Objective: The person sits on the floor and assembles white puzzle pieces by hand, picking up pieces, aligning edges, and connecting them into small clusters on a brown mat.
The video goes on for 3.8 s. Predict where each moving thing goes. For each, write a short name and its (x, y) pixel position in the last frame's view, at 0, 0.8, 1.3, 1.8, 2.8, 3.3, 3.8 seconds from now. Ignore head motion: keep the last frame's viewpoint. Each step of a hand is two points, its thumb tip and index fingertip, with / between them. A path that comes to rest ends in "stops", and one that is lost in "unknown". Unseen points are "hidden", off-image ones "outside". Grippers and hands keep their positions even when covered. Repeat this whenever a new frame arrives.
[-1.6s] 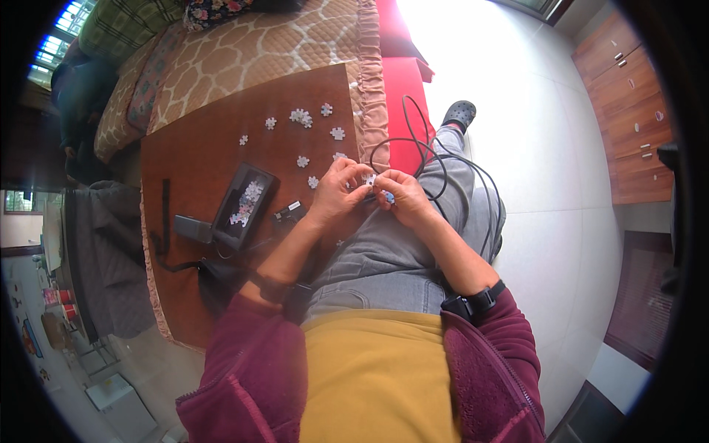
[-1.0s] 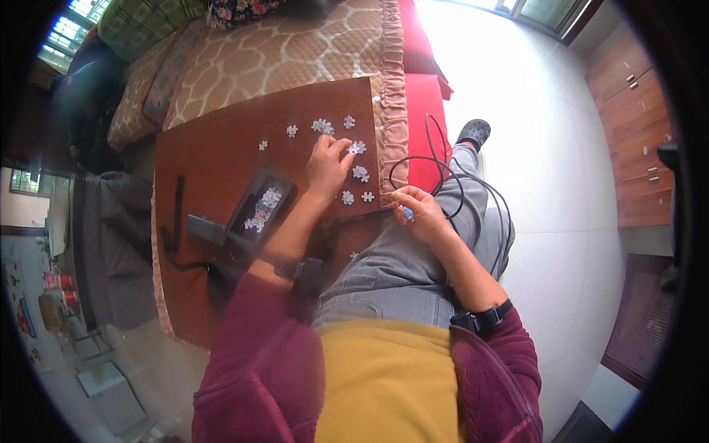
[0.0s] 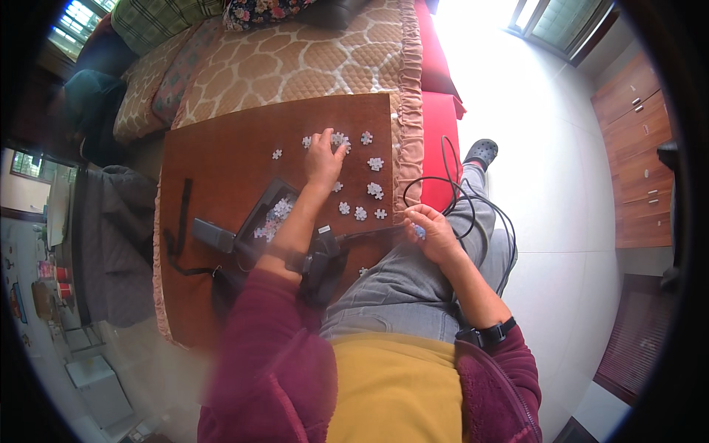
white puzzle piece: hidden hidden (346, 164) (396, 207) (402, 214) (394, 208) (386, 202)
left hand: (343, 148)/(333, 133) (327, 148)/(320, 141) (337, 165)/(347, 157) (398, 214)/(397, 201) (401, 222)/(399, 210) (375, 162)/(369, 148) (363, 178)/(389, 177)

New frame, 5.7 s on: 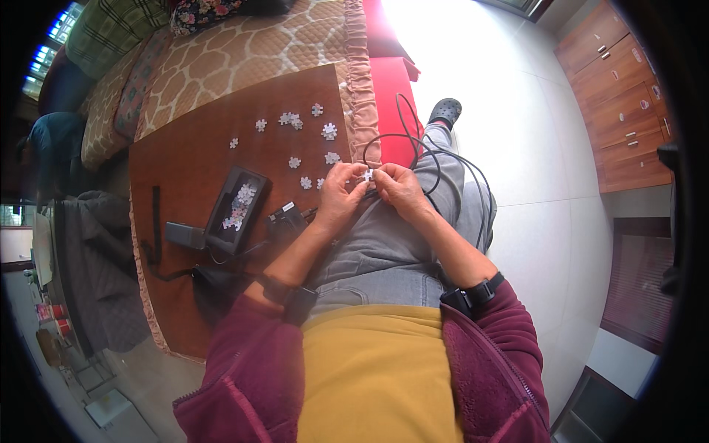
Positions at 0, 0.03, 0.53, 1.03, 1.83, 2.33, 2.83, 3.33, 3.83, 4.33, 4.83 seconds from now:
white puzzle piece: (368, 175) (368, 175) (365, 175) (370, 180) (366, 177) (365, 177) (357, 186) hidden hidden hidden hidden
left hand: (367, 184)/(366, 168) (367, 184)/(365, 168) (364, 183)/(359, 172) (361, 183)/(364, 175) (366, 182)/(365, 173) (363, 183)/(361, 174) (325, 171)/(323, 167) (358, 187)/(360, 179) (327, 172)/(326, 169) (311, 178)/(311, 174) (288, 158)/(287, 153)

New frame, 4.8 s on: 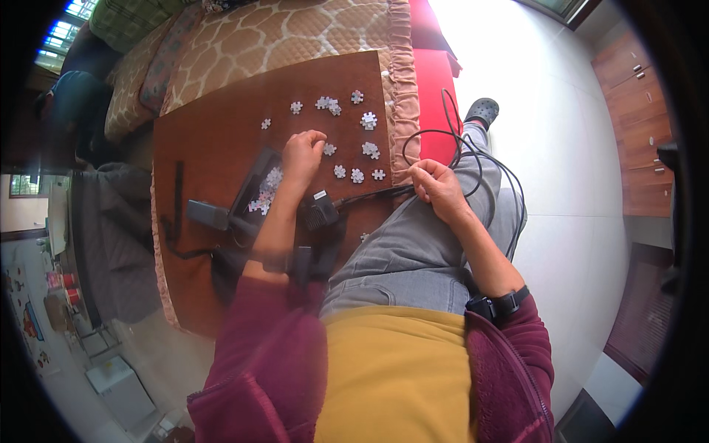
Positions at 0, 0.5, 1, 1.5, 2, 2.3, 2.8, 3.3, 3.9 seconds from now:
bunch of blue and white puzzle pieces: hidden (432, 184) (422, 190) (418, 192) stops
white puzzle piece: hidden hidden (417, 178) (408, 174) (398, 170) (399, 176) stops
left hand: (322, 144)/(322, 138) (343, 147)/(343, 141) (413, 182)/(418, 170) (410, 189)/(413, 174) (391, 168)/(395, 165) (396, 169)/(401, 167) (395, 169)/(401, 166) (399, 177)/(402, 172) (398, 173)/(397, 180)
right hand: (413, 168)/(410, 173) (432, 156)/(413, 161) (442, 155)/(406, 155) (432, 158)/(400, 161) (419, 166)/(404, 169) (408, 174)/(405, 178) stops

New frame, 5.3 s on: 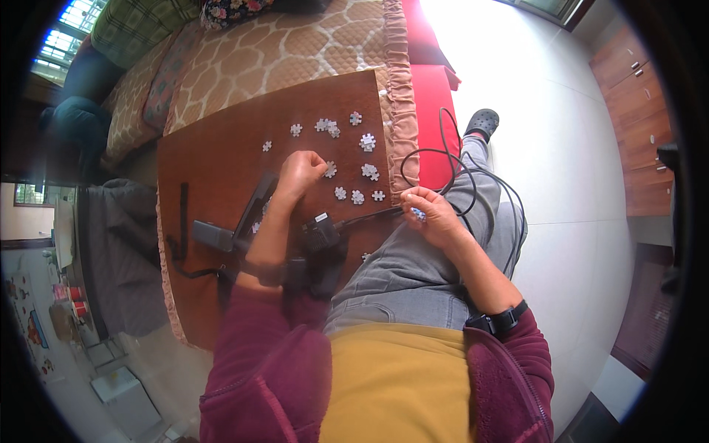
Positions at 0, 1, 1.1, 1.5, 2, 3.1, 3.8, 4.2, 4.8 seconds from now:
white puzzle piece: hidden hidden hidden (345, 148) (390, 188) (403, 194) (396, 191) (360, 142) (339, 137)
left hand: (326, 166)/(322, 168) (337, 136)/(333, 130) (335, 136)/(333, 131) (350, 154)/(348, 142) (389, 195)/(394, 180) (400, 200)/(401, 188) (391, 196)/(391, 183) (360, 149)/(356, 140) (323, 131)/(319, 119)

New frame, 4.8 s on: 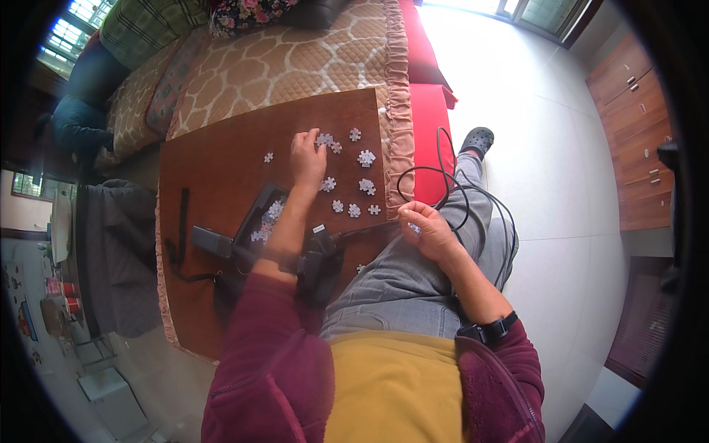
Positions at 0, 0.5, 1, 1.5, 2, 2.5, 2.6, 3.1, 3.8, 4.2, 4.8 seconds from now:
white puzzle piece: (338, 152) (322, 147) (396, 203) (397, 207) (397, 208) (308, 184) (287, 189) hidden hidden (374, 199) (394, 215)
small white puzzle piece: (268, 157) (268, 157) (268, 157) (268, 157) (268, 157) (268, 157) (268, 157) (268, 157) (327, 182) (374, 202) (395, 219)
left hand: (323, 145)/(320, 133) (331, 154)/(325, 146) (394, 211)/(393, 198) (395, 216)/(396, 196) (394, 216)/(396, 200) (310, 191)/(304, 183) (291, 196)/(284, 187) (263, 163)/(256, 156) (306, 155)/(307, 149) (373, 205)/(381, 190) (392, 220)/(402, 205)

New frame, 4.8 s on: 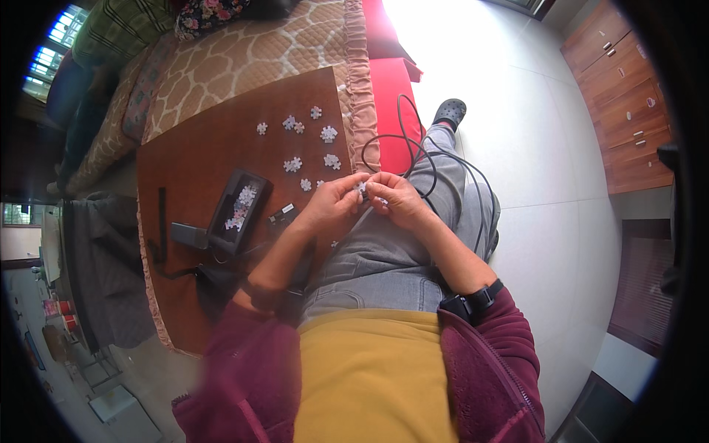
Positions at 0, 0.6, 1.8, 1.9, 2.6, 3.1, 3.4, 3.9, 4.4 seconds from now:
white puzzle piece: (261, 128) (261, 128) (261, 128) (261, 128) (267, 133) (333, 162) (359, 184) stops
left hand: (359, 192)/(369, 176) (357, 189)/(365, 175) (268, 132)/(261, 124) (263, 130)/(255, 121) (270, 135)/(264, 131) (331, 167)/(330, 159) (358, 188)/(358, 178) stops

